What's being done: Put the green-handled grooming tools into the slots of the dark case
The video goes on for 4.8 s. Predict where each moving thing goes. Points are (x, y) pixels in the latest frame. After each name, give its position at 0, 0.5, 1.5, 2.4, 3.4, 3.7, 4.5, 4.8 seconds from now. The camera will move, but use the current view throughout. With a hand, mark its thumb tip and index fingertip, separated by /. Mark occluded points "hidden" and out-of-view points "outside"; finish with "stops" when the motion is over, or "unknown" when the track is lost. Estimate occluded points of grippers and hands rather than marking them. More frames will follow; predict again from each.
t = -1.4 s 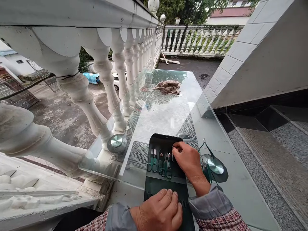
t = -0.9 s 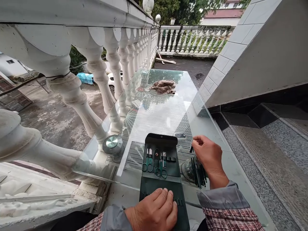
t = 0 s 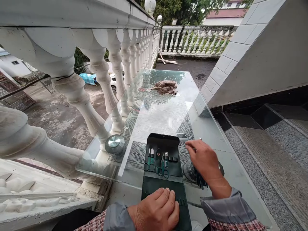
green and silver nail clipper: (167, 160) (167, 155) (194, 143) (192, 145) stops
small green-handled scissors: (163, 169) (163, 169) (163, 169) (162, 173) (194, 151) (194, 148) stops
right hand: (187, 145)/(184, 145) (168, 151)/(165, 152) (193, 140)/(192, 141) (169, 178)/(170, 183) (194, 150)/(194, 154) (194, 150)/(193, 154) (158, 169)/(163, 173) (158, 170)/(163, 174)

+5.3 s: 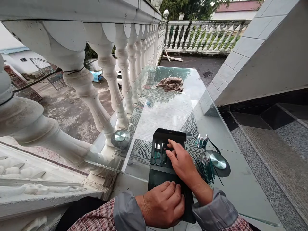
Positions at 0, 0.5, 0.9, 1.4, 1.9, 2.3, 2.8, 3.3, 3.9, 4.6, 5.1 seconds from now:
large green nail clipper: (164, 155) (164, 150) (166, 144) (193, 139) (190, 142) stops
small green-handled scissors: (155, 158) (155, 158) (155, 158) (155, 158) (155, 158) (155, 158) (155, 159) (155, 162) (195, 153) (194, 148) (194, 144)
left hand: (183, 217)/(185, 198) (183, 217)/(182, 199) (183, 215)/(181, 200) (182, 216)/(184, 198) (182, 216)/(185, 197) (183, 216)/(184, 197) (182, 213)/(183, 203) (183, 212)/(182, 203) (182, 212)/(184, 196) stops
right hand: (169, 149)/(168, 140) (159, 149)/(163, 145) (163, 143)/(163, 138) (195, 134)/(197, 131) (191, 138)/(189, 136) (186, 140)/(184, 135) (158, 164)/(159, 166) (161, 165)/(161, 170) (197, 157)/(195, 160) (181, 149)/(178, 149) (161, 149)/(162, 151)

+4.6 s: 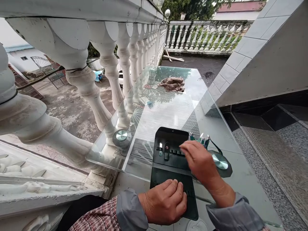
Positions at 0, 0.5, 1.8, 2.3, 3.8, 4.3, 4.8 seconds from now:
small green nail clipper: (161, 150) (161, 150) (157, 144) (157, 143) (198, 139) (193, 138) (194, 140)
left hand: (184, 212)/(186, 196) (185, 211)/(187, 195) (185, 211)/(183, 201) (185, 211)/(183, 201) (184, 211)/(187, 195) (184, 210)/(187, 195) (181, 206)/(184, 191)
right hand: (184, 149)/(181, 148) (162, 148)/(164, 150) (161, 138)/(161, 141) (156, 141)/(157, 141) (199, 135)/(197, 133) (193, 135)/(190, 131) (189, 134)/(186, 131)

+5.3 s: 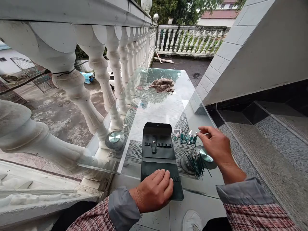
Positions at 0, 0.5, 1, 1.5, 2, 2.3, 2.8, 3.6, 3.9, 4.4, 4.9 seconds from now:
dark folding tool case: (159, 160) (160, 156) (159, 153) stops
thin green manicure pick: hidden (189, 158) (190, 155) (159, 157) (150, 159) (149, 165) (147, 170) (147, 164) stops
left hand: (171, 195)/(173, 182) (178, 196)/(177, 179) (181, 220)/(183, 208) (174, 205)/(179, 195) (173, 205)/(179, 194) (174, 204)/(178, 195) (174, 205)/(176, 196) (175, 204)/(177, 194) (172, 198)/(174, 186) (172, 195)/(177, 183) (172, 195)/(177, 184)
right hand: (200, 133)/(198, 130) (192, 162)/(192, 159) (197, 160)/(192, 154) (163, 160)/(157, 148) (150, 158)/(146, 149) (149, 160)/(147, 159) (149, 161)/(146, 164) (151, 160)/(146, 157) (185, 143)/(184, 137) (198, 161)/(201, 165) (196, 163)/(198, 168)

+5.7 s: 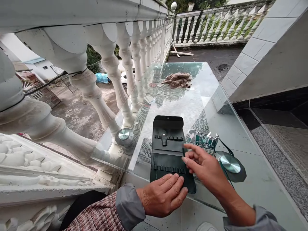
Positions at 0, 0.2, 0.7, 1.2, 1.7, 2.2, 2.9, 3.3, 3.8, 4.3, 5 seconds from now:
slim green tool with flat steel tip: (184, 155) (171, 153) (161, 152) (159, 158) (158, 164) stops
slim green tool with steel blade tip: hidden hidden hidden hidden hidden hidden (222, 167) (217, 160) (169, 151) (162, 153) (160, 164)
left hand: (180, 203)/(186, 191) (180, 206)/(188, 196) (178, 209)/(187, 198) (179, 207)/(187, 197) (179, 207)/(187, 198) (179, 204)/(188, 198) (180, 205)/(189, 196) (181, 209)/(189, 197) (179, 207)/(188, 198) stops
right hand: (184, 157)/(183, 146) (170, 153)/(169, 139) (161, 151)/(158, 142) (160, 149)/(158, 150) (160, 155)/(156, 157) (166, 157)/(159, 147) (226, 167)/(231, 174) (218, 159)/(218, 160) (168, 153)/(166, 142) (164, 150)/(160, 145) (162, 156)/(157, 158)

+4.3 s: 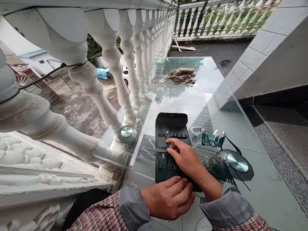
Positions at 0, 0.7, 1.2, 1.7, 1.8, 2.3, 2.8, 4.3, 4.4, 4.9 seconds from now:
slim green tool with steel blade tip: (167, 151) (165, 162) stops
slim green cuticle tool: hidden hidden hidden (223, 162) (224, 163) (217, 157) (175, 150) (178, 149) (179, 149) (185, 144)
right hand: (170, 148)/(165, 143) (168, 154)/(163, 157) (193, 149)/(186, 143) (227, 164)/(227, 167) (229, 164)/(228, 167) (218, 158)/(215, 157) (176, 150)/(175, 141) (178, 149)/(175, 139) (180, 148)/(176, 137) (189, 144)/(188, 130)

